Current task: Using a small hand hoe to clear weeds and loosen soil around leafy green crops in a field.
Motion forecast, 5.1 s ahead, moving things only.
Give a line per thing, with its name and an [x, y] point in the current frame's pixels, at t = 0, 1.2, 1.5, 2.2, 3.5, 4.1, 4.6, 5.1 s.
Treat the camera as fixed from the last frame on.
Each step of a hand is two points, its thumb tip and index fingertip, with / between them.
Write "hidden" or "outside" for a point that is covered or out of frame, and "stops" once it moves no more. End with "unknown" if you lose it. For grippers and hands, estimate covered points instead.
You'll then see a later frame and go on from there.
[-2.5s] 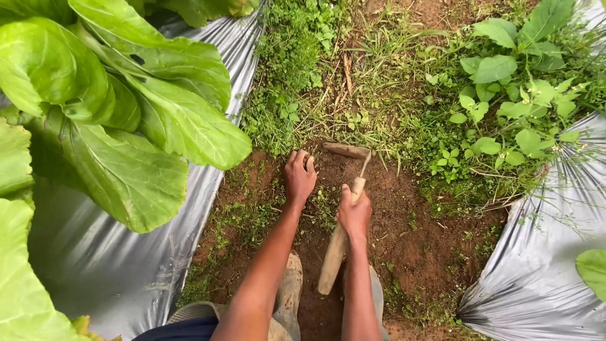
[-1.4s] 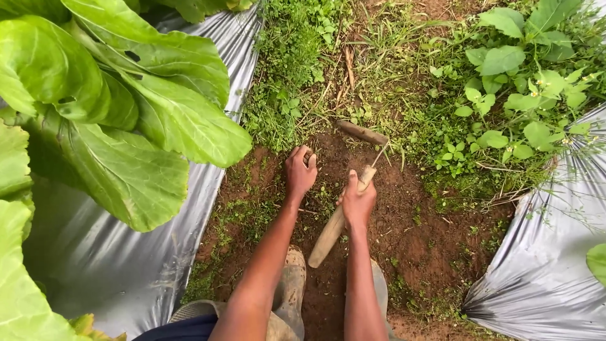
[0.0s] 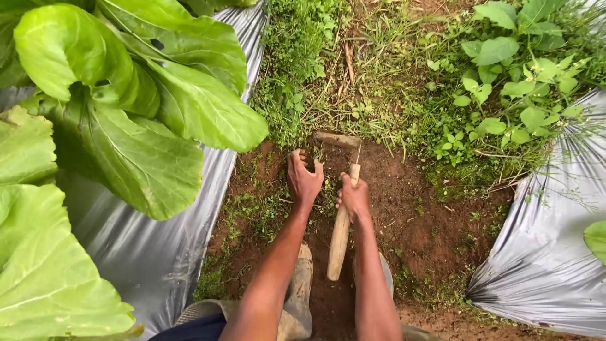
small wooden-handled hand hoe: [346, 204] [379, 217] [339, 222] [333, 205] [365, 220] [370, 212] [359, 212] [356, 217]
left hand: [313, 163]/[303, 153] [355, 196]/[349, 176] [314, 200]/[314, 190] [317, 171]/[316, 176] [309, 232]/[312, 225] [289, 198]/[289, 188] [335, 173]/[327, 138] [307, 156]/[303, 148]
right hand: [345, 175]/[341, 183] [382, 192]/[378, 198] [348, 203]/[343, 207] [347, 183]/[340, 187] [380, 196]/[373, 201] [384, 191]/[379, 198] [343, 202]/[345, 209] [343, 192]/[342, 199]

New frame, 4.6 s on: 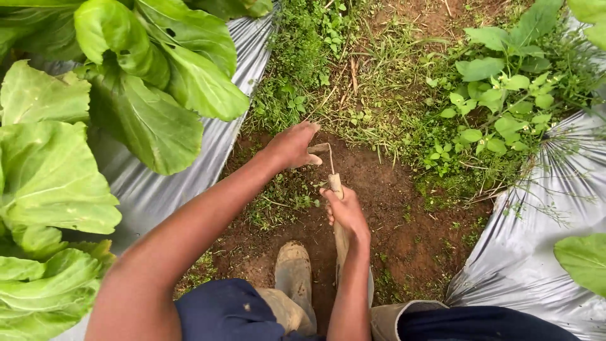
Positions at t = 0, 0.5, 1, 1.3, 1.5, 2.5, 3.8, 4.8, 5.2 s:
small wooden-handled hand hoe: [339, 204] [331, 204] [327, 178] [314, 180] [317, 178] [324, 188] [328, 183] [323, 185] [320, 202]
left hand: [318, 163]/[316, 133] [297, 147]/[296, 141] [285, 183]/[294, 182] [289, 156]/[297, 151] [290, 157]/[300, 149] [298, 151]/[296, 143] [295, 158]/[294, 149] [286, 154]/[295, 146] [294, 158]/[306, 131]
right hand: [325, 192]/[327, 199] [322, 180]/[321, 187] [333, 151]/[330, 159] [319, 159]/[315, 167] [324, 157]/[320, 164] [327, 165]/[325, 173] [332, 161]/[329, 169] [324, 163]/[321, 170] [320, 179]/[318, 187]

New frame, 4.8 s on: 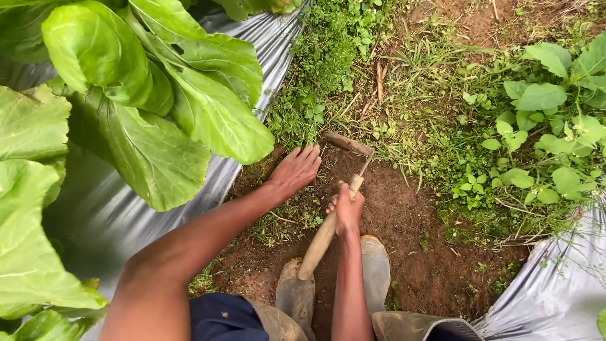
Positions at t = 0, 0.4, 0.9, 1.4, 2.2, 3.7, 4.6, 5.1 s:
small wooden-handled hand hoe: [339, 207] [334, 223] [336, 225] [338, 225] [338, 233] [323, 233] [308, 186] [345, 178]
left hand: [301, 169]/[312, 161] [308, 172]/[324, 143] [301, 174]/[308, 170] [296, 191]/[298, 193] [307, 181]/[316, 161] [308, 166]/[306, 163] [292, 120]/[294, 103] [282, 111]/[286, 126]
right hand: [342, 182]/[338, 188] [336, 198]/[332, 206] [342, 198]/[335, 205] [343, 199]/[339, 207] [343, 209]/[337, 215] [325, 208]/[322, 214] [310, 156]/[310, 165] [333, 154]/[335, 159]

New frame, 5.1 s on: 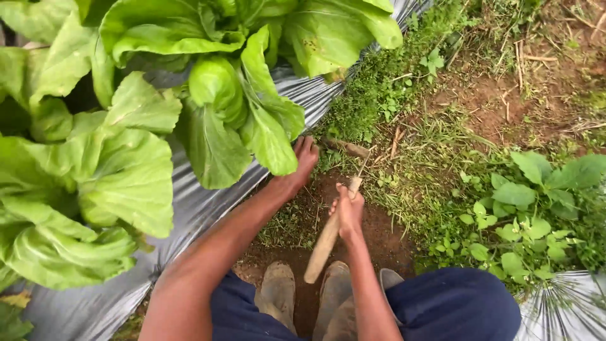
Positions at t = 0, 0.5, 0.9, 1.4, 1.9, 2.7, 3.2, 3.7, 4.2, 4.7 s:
small wooden-handled hand hoe: [341, 208] [342, 209] [355, 196] [357, 190] [359, 195] [362, 193] [366, 187] [369, 195] [371, 195] [369, 204]
left hand: [308, 145]/[308, 156] [308, 152]/[303, 147] [314, 153]/[300, 152] [310, 163]/[297, 153] [311, 164]/[303, 156] [311, 159]/[304, 154] [314, 168]/[310, 165] [317, 179]/[309, 179] [318, 161]/[318, 172] [314, 171]/[305, 186]
right hand: [337, 187]/[337, 192] [339, 183]/[340, 186] [346, 175]/[347, 182] [351, 176]/[349, 183] [349, 180]/[349, 186] [349, 178]/[350, 185] [356, 176]/[356, 181] [358, 181]/[358, 184] [358, 183]/[361, 189] [358, 191]/[359, 193]

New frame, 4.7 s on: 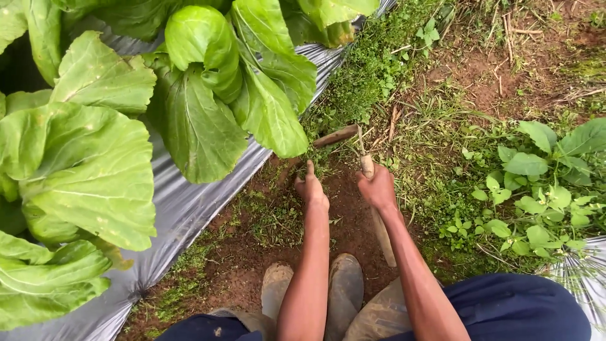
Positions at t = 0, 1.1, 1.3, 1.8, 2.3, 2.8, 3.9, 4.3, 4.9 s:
small wooden-handled hand hoe: [372, 190] [365, 206] [359, 207] [359, 199] [359, 209] [360, 202] stops
left hand: [311, 159]/[299, 178] [317, 155]/[303, 172] [319, 156]/[301, 173] [319, 162]/[302, 176] [314, 172]/[299, 181] [303, 193]/[289, 184] [306, 152]/[308, 155] [305, 155]/[307, 157] [307, 168]/[307, 168]
right hand: [358, 178]/[360, 180] [361, 187]/[362, 191] [349, 188]/[351, 192] [356, 179]/[354, 183] [349, 189]/[350, 189] [354, 179]/[353, 188] [347, 184]/[346, 189] [351, 185]/[348, 186] [348, 183]/[353, 187]

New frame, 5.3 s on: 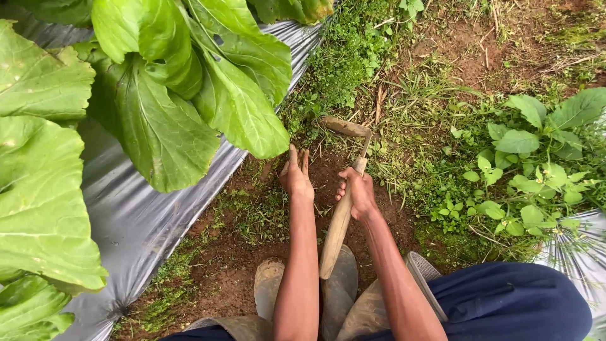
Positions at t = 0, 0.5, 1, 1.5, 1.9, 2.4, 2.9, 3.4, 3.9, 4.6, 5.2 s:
small wooden-handled hand hoe: [347, 194] [342, 197] [335, 183] [299, 202] [318, 207] [303, 208] [300, 209] [307, 235] [310, 230] [307, 219] [307, 219]
left hand: [294, 147]/[297, 152] [295, 158]/[291, 154] [289, 172]/[288, 172] [290, 192]/[291, 183] [294, 167]/[306, 151] [290, 162]/[294, 162] [283, 186]/[288, 191] [290, 177]/[305, 154] [280, 164]/[304, 148] [271, 185]/[282, 180] [269, 182]/[290, 175]
right hand: [339, 174]/[346, 178] [337, 177]/[343, 181] [330, 164]/[332, 170] [314, 183]/[307, 189] [332, 183]/[326, 190] [312, 179]/[309, 186] [309, 181]/[307, 189] [307, 203]/[305, 209] [311, 202]/[309, 206] [312, 193]/[310, 198] [311, 194]/[308, 198]

